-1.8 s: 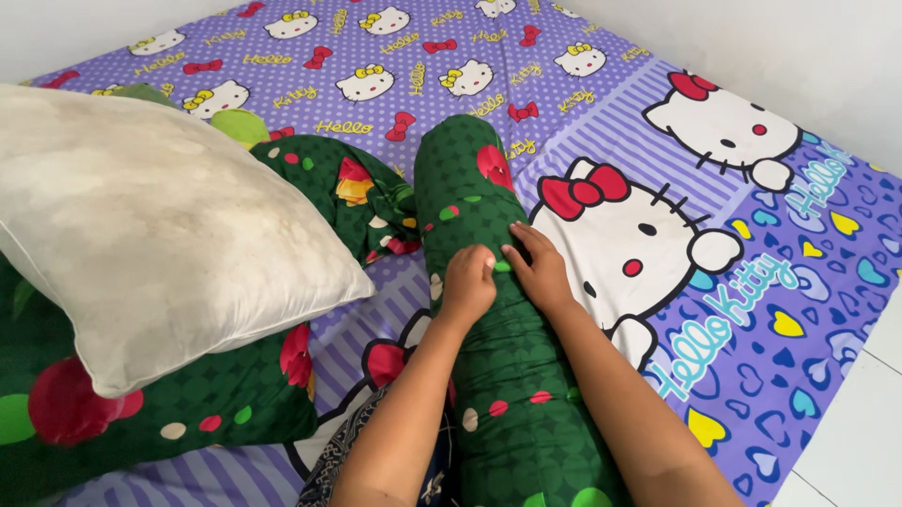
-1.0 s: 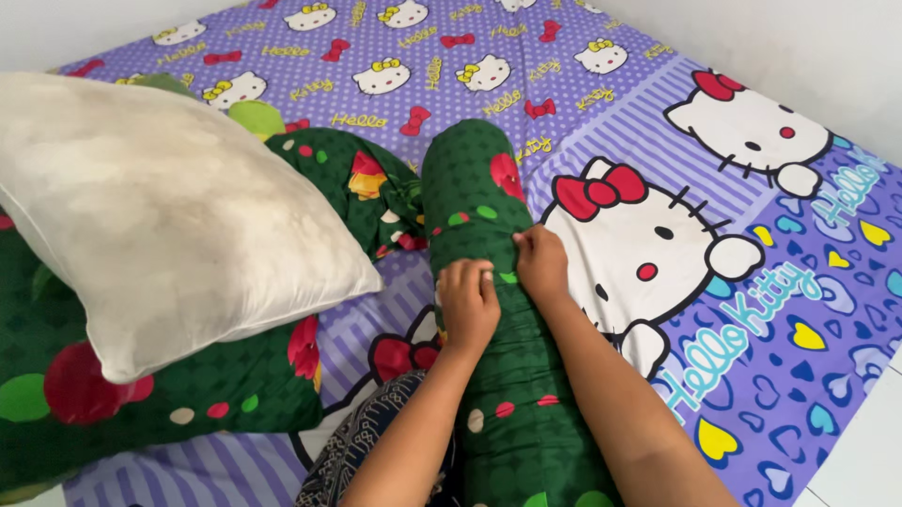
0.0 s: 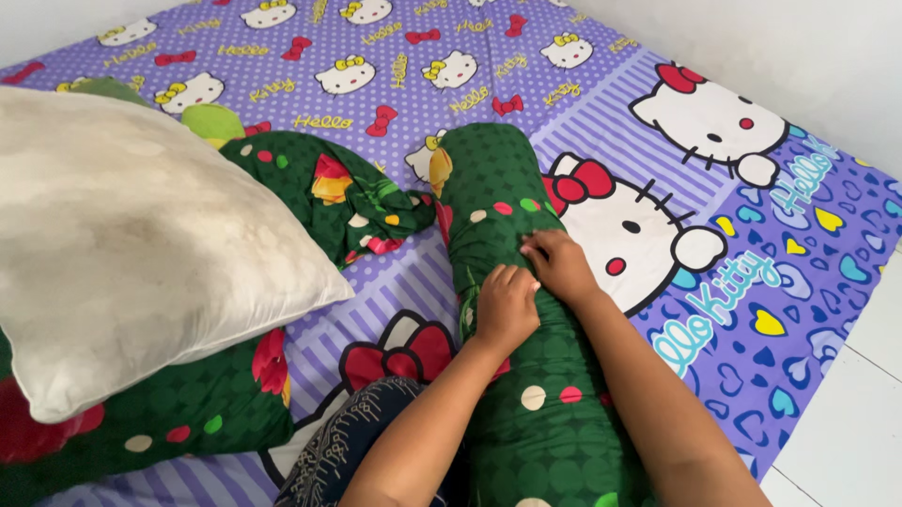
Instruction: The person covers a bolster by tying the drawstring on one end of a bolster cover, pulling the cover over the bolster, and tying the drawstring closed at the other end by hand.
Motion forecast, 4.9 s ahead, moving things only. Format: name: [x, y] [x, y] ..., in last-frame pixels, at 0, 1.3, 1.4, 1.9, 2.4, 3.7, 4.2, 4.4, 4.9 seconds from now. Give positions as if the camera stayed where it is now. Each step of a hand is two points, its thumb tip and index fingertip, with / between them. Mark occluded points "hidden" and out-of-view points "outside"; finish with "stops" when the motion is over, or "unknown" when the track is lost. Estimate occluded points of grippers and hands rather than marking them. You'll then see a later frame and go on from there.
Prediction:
bolster in green floral cover: [538, 327] [565, 313] [568, 311] [571, 312] [577, 348] [661, 347] [655, 347] [658, 349] [571, 322]
left hand: [535, 282]/[529, 286] [573, 288]/[565, 286] [581, 294]/[572, 292] [552, 305]/[538, 282] [557, 331]/[552, 331] [616, 305]/[617, 291] [623, 320]/[630, 294] [631, 321]/[631, 314] [589, 267]/[595, 264]
right hand: [523, 249]/[525, 241] [567, 261]/[563, 262] [574, 265]/[568, 264] [586, 309]/[587, 274] [605, 330]/[617, 333] [663, 309]/[665, 285] [661, 321]/[665, 321] [660, 331]/[664, 331] [627, 285]/[624, 284]

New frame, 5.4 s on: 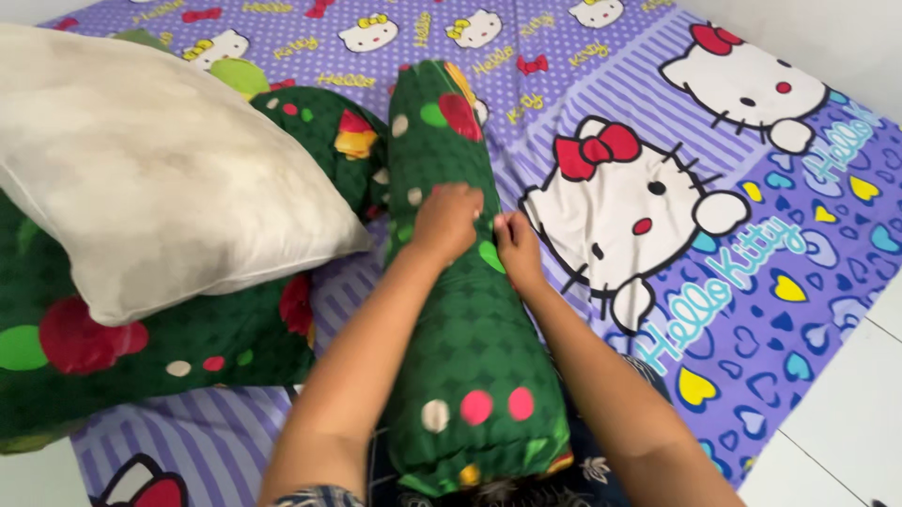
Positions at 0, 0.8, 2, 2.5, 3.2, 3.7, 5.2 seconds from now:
bolster in green floral cover: [458, 256] [470, 255] [413, 243] [416, 255] [424, 251] [430, 257] [434, 256]
left hand: [472, 213]/[479, 209] [455, 243]/[457, 241] [393, 245]/[387, 244] [400, 252]/[387, 274] [394, 251]/[388, 244] [399, 253]/[395, 255] [419, 264]/[402, 250]
right hand: [499, 221]/[499, 228] [488, 214]/[488, 213] [447, 231]/[451, 225] [441, 243]/[455, 258] [438, 236]/[438, 219] [439, 240]/[448, 236] [490, 268]/[491, 258]

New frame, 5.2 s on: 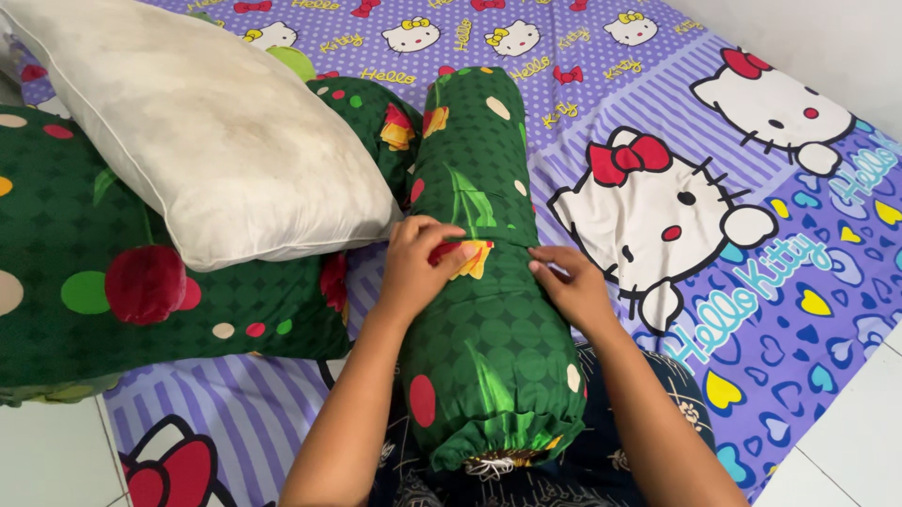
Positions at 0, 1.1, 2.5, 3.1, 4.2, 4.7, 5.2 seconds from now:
bolster in green floral cover: [482, 246] [468, 241] [512, 123] [523, 138] [562, 153] stops
left hand: [471, 250]/[455, 237] [444, 278]/[438, 285] [525, 146]/[503, 175] [501, 180]/[493, 163] [553, 214]/[540, 190] [553, 210]/[540, 182] [577, 217]/[577, 190]
right hand: [533, 264]/[533, 254] [519, 265]/[521, 262] [551, 232]/[569, 226] [539, 199]/[540, 189] [574, 157]/[580, 159] [609, 170]/[609, 165] [614, 171]/[612, 177]

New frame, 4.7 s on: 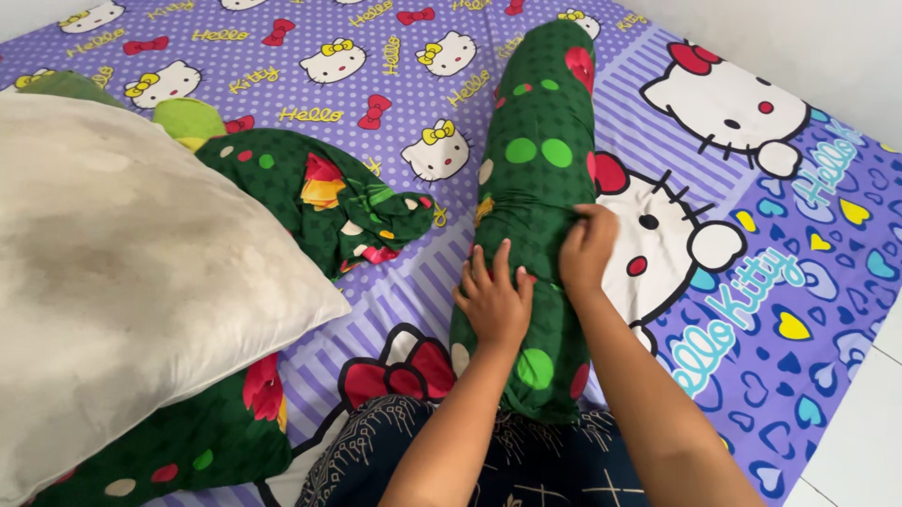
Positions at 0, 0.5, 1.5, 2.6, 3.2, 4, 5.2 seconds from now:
bolster in green floral cover: [533, 208] [525, 204] [569, 212] [620, 230] [644, 231] [672, 246] [685, 244]
left hand: [520, 273]/[502, 244] [549, 281]/[545, 252] [618, 306]/[613, 301] [614, 303]/[612, 299] [637, 316]/[635, 318] [654, 364]/[668, 353] [734, 377]/[750, 363]
right hand: [579, 221]/[578, 215] [584, 213]/[583, 218] [576, 337]/[618, 266] [638, 328]/[645, 332] [700, 332]/[705, 353] [682, 287]/[687, 279] [743, 300]/[742, 284]

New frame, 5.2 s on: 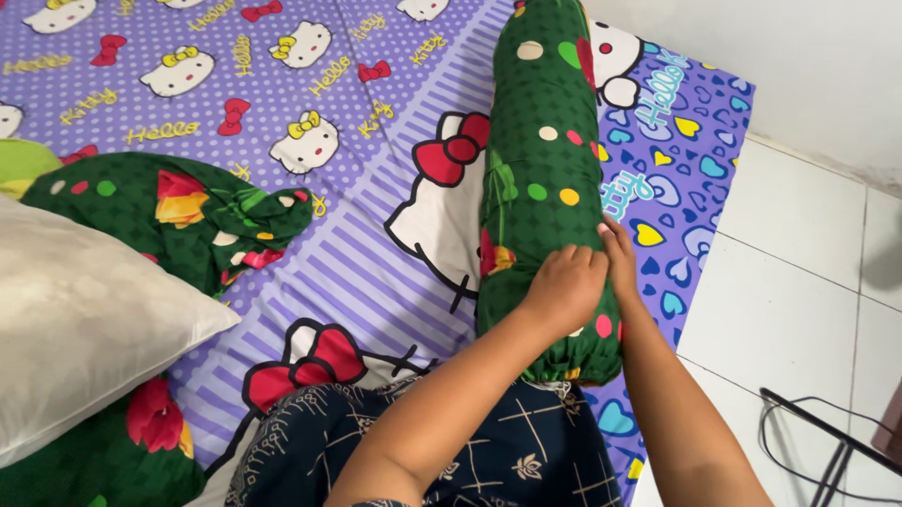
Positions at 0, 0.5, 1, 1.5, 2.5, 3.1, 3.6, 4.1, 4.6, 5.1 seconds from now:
bolster in green floral cover: [547, 186] [552, 192] [566, 191] [557, 196] [522, 185] [521, 193] [522, 190] [528, 186] [530, 190] [501, 208]
left hand: [590, 287]/[598, 272] [517, 270]/[530, 251] [522, 249]/[518, 247] [527, 260]/[519, 266] [527, 302]/[519, 281] [518, 324]/[513, 323] [514, 349]/[509, 348] [490, 323]/[484, 302] [494, 353]/[491, 347] [526, 416]/[519, 373]
right hand: [606, 228]/[606, 215] [557, 234]/[583, 181] [599, 238]/[622, 201] [596, 246]/[618, 208] [555, 261]/[560, 219] [561, 326]/[559, 313] [568, 351]/[571, 346] [621, 330]/[615, 317] [623, 299]/[616, 307] [569, 347]/[571, 352]

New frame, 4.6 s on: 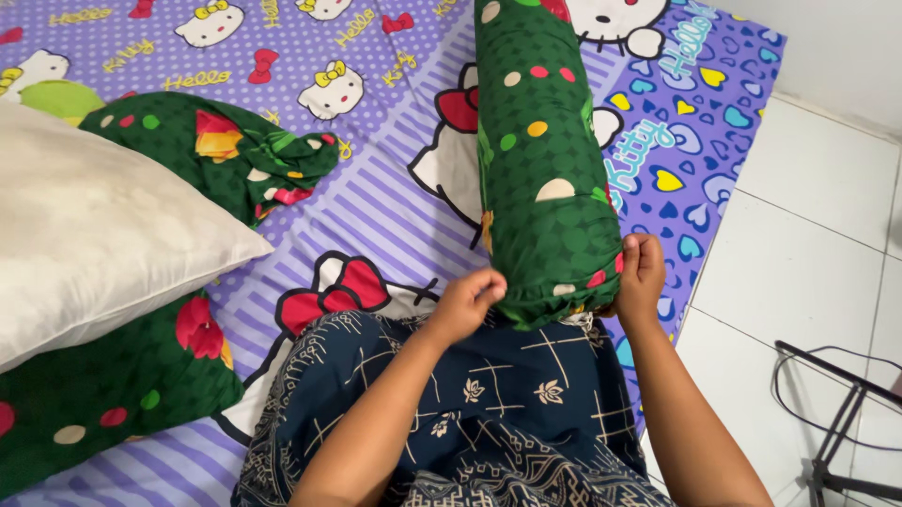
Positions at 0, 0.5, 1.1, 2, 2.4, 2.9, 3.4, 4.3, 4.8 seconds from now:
bolster in green floral cover: [538, 134] [511, 145] [417, 131] [365, 127] [326, 170] [296, 170] [293, 178] [324, 186] [346, 172]
left hand: [504, 291]/[501, 287] [534, 337]/[528, 297] [329, 269]/[329, 257] [280, 231]/[281, 205] [250, 355]/[247, 333] [253, 370]/[263, 341] [265, 368]/[275, 319] [337, 337]/[316, 358] [274, 262]/[274, 258]
right hand: [629, 240]/[623, 249] [576, 283]/[578, 288] [430, 260]/[438, 228] [314, 329]/[363, 251] [367, 328]/[323, 311] [318, 373]/[301, 348] [356, 334]/[368, 331] [331, 256]/[349, 201] [392, 219]/[410, 194]

